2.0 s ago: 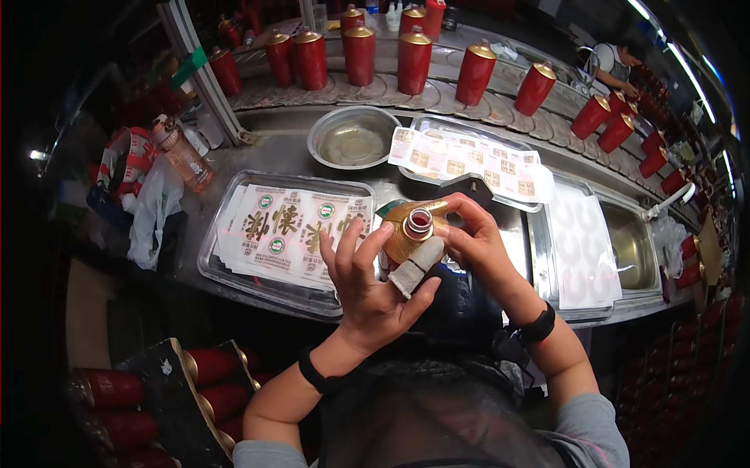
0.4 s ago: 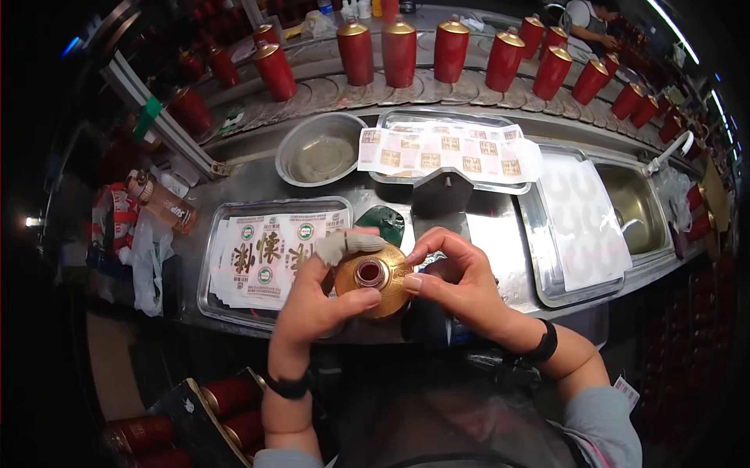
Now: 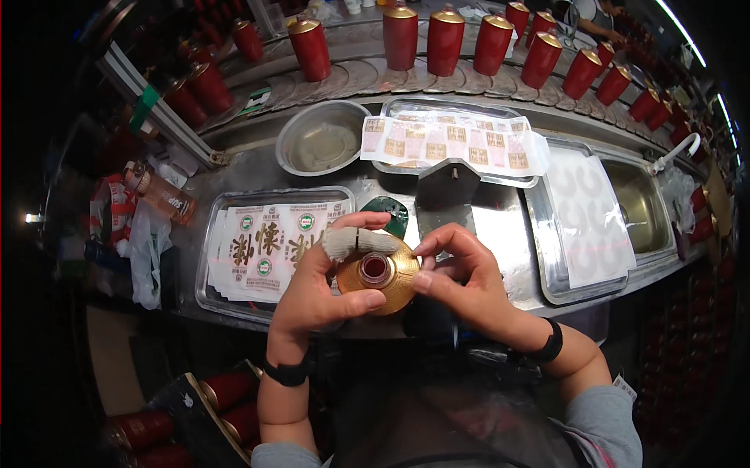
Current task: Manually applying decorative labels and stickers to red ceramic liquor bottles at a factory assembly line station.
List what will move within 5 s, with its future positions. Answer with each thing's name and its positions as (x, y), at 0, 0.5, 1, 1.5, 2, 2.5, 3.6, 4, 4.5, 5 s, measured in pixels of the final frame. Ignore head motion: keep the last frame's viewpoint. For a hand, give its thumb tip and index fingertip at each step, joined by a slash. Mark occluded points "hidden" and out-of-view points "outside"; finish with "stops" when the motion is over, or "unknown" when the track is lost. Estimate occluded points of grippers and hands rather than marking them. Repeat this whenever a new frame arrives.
red ceramic bottle with gold shoulder: (377, 276) (379, 275) (379, 276) (380, 275) (379, 275) (381, 275) (382, 275) (393, 275) (389, 270) (388, 267)
blue-grey rubber squeegee: hidden hidden hidden hidden hidden hidden (456, 228) (423, 289) (417, 279) (392, 285)
left hand: (384, 296)/(387, 234) (387, 289)/(388, 226) (385, 290)/(387, 229) (385, 292)/(387, 230) (381, 291)/(383, 236) (384, 293)/(384, 233) (398, 311)/(384, 230) (415, 300)/(384, 238) (406, 308)/(395, 232) (419, 293)/(378, 239)
right hand: (412, 277)/(420, 249) (401, 273)/(410, 244) (400, 289)/(409, 248) (398, 272)/(409, 247) (396, 297)/(403, 248) (399, 280)/(405, 247) (443, 227)/(456, 209) (429, 303)/(426, 292) (433, 291)/(433, 292) (413, 300)/(403, 299)

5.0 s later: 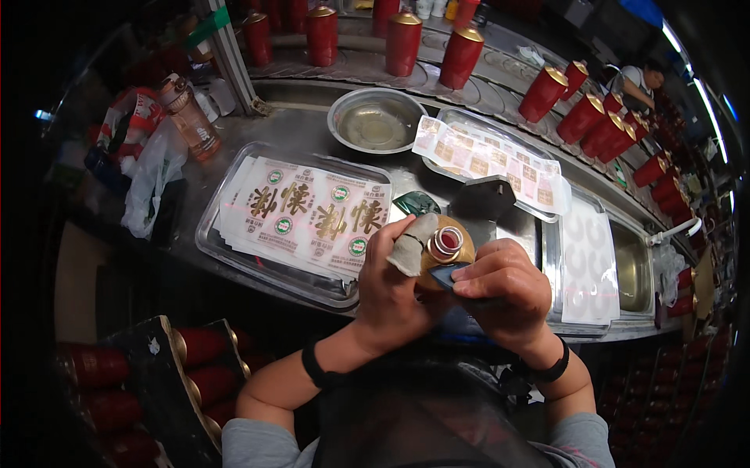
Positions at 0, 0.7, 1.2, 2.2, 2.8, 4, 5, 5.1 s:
red ceramic bottle with gold shoulder: (438, 260) (436, 258) (432, 260) (428, 256) (427, 268) (426, 266) (410, 331) (410, 331)
blue-grey rubber squeegee: (450, 276) (452, 291) (449, 293) (442, 322) (480, 229) (458, 206) hidden hidden
left hand: (455, 291)/(441, 232) (452, 284)/(429, 233) (447, 292)/(428, 225) (452, 282)/(420, 229) (427, 305)/(431, 222) (426, 308)/(424, 221) (430, 389)/(506, 277) (420, 377)/(506, 293)
right hand: (460, 294)/(463, 290) (447, 307)/(459, 293) (442, 307)/(454, 292) (447, 327)/(453, 320) (467, 221)/(473, 209) (438, 200)/(442, 181) (497, 310)/(486, 302) (493, 321)/(483, 316)

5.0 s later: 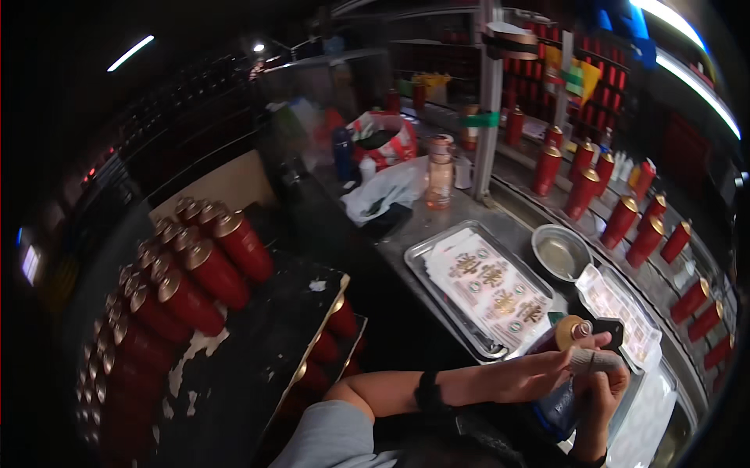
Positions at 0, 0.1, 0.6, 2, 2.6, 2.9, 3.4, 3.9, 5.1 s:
red ceramic bottle with gold shoulder: (562, 337) (562, 337) (562, 337) (562, 337) (560, 336) (556, 338) (557, 336) (553, 325) (592, 335)
blue-grey rubber squeegee: hidden hidden hidden hidden (595, 394) (589, 360) (562, 359) (575, 375) (591, 416)
left hand: (559, 354)/(601, 338) (556, 349)/(598, 347) (564, 400)/(578, 409) (570, 410)/(574, 347) (535, 360)/(536, 304) (546, 370)/(554, 308) (553, 363)/(555, 317) (557, 349)/(552, 303) (507, 287)/(520, 275)
right hand: (587, 366)/(583, 360) (584, 369)/(578, 369) (575, 391)/(577, 395) (569, 384)/(577, 377) (611, 359)/(604, 362) (588, 359)/(605, 337) (558, 369)/(561, 361) (570, 382)/(580, 366) (599, 384)/(602, 375)

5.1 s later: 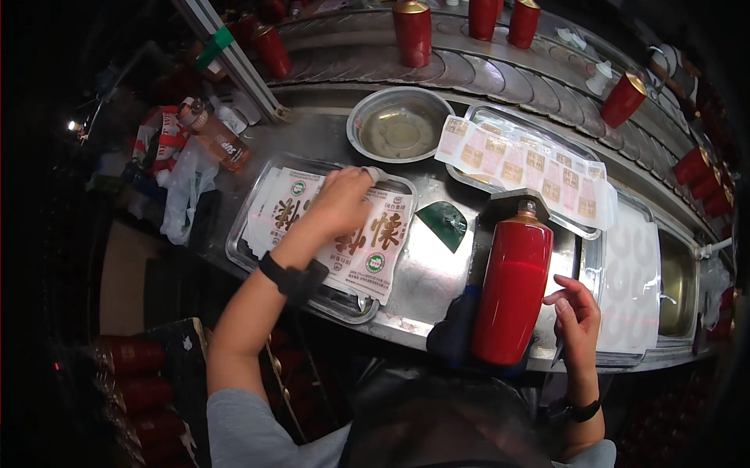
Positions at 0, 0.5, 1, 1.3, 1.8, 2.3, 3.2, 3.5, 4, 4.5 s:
red ceramic bottle with gold shoulder: (513, 287) (513, 287) (513, 287) (513, 287) (513, 287) (513, 287) (513, 287) (513, 287) (513, 287) (512, 264)
blue-grey rubber squeegee: (559, 347) (550, 351) (550, 357) (553, 353) (554, 353) (557, 333) (562, 374) (601, 338) (555, 255) hidden
gold character decal with green seal: (350, 240) (354, 231) (356, 223) (351, 208) (407, 144) (431, 176) (525, 326) (538, 342) (514, 267) (510, 265)
left hand: (368, 203)/(380, 177) (371, 196)/(381, 178) (360, 183)/(361, 185) (360, 161)/(378, 144) (380, 120)/(382, 108) (451, 94)/(452, 77) (457, 339)/(463, 295) (472, 351)/(479, 298) (478, 324)/(474, 264) (489, 320)/(502, 235)
right hand: (558, 301)/(559, 279) (550, 303)/(550, 285) (551, 309)/(551, 293) (556, 306)/(555, 290) (557, 310)/(556, 296) (559, 256)/(541, 244) (568, 315)/(585, 314) (569, 313)/(587, 298) (530, 213)/(537, 197) (506, 308)/(527, 234)

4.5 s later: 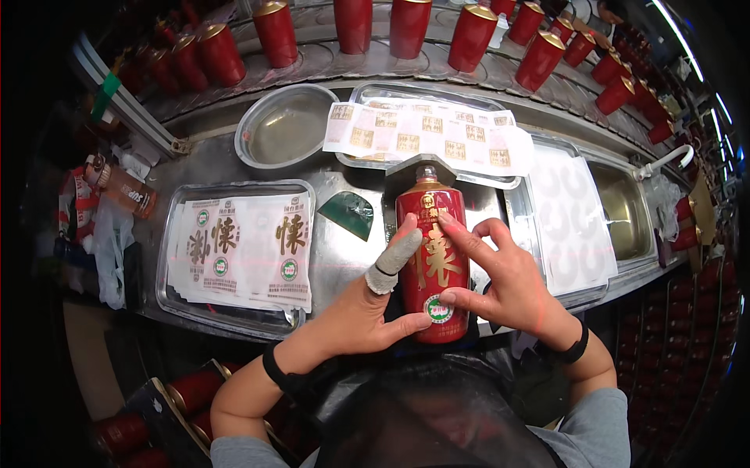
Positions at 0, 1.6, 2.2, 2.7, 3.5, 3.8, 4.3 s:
red ceramic bottle with gold shoulder: (434, 263) (439, 220) (430, 214) (427, 218) (422, 218) (423, 225) (422, 230)
gold character decal with green seal: (435, 260) (438, 244) (432, 241) (432, 241) (428, 238) (429, 240) (427, 233)
left hand: (429, 319)/(418, 229) (437, 310)/(429, 223) (434, 302)/(434, 229) (435, 295)/(438, 226) (431, 289)/(432, 211) (431, 293)/(431, 215) (419, 283)/(420, 215)
right hand: (445, 302)/(446, 220) (445, 287)/(438, 210) (442, 286)/(430, 212) (439, 275)/(431, 204) (433, 267)/(430, 191) (433, 271)/(431, 196) (450, 288)/(441, 217)

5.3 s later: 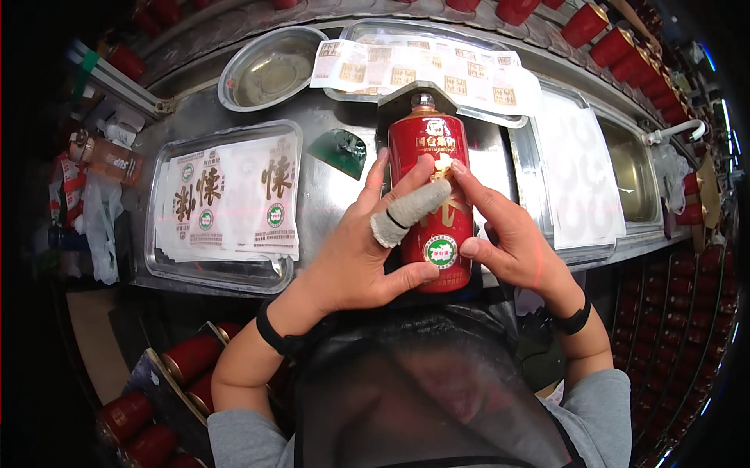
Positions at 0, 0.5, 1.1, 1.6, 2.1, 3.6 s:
red ceramic bottle with gold shoulder: (431, 201) (432, 198) (432, 202) (433, 203) (433, 206) (439, 219)
right hand: (459, 249)/(456, 166) (454, 247)/(455, 160) (447, 229)/(444, 144) (449, 229)/(446, 144) (447, 233)/(444, 145) (491, 223)/(501, 156)

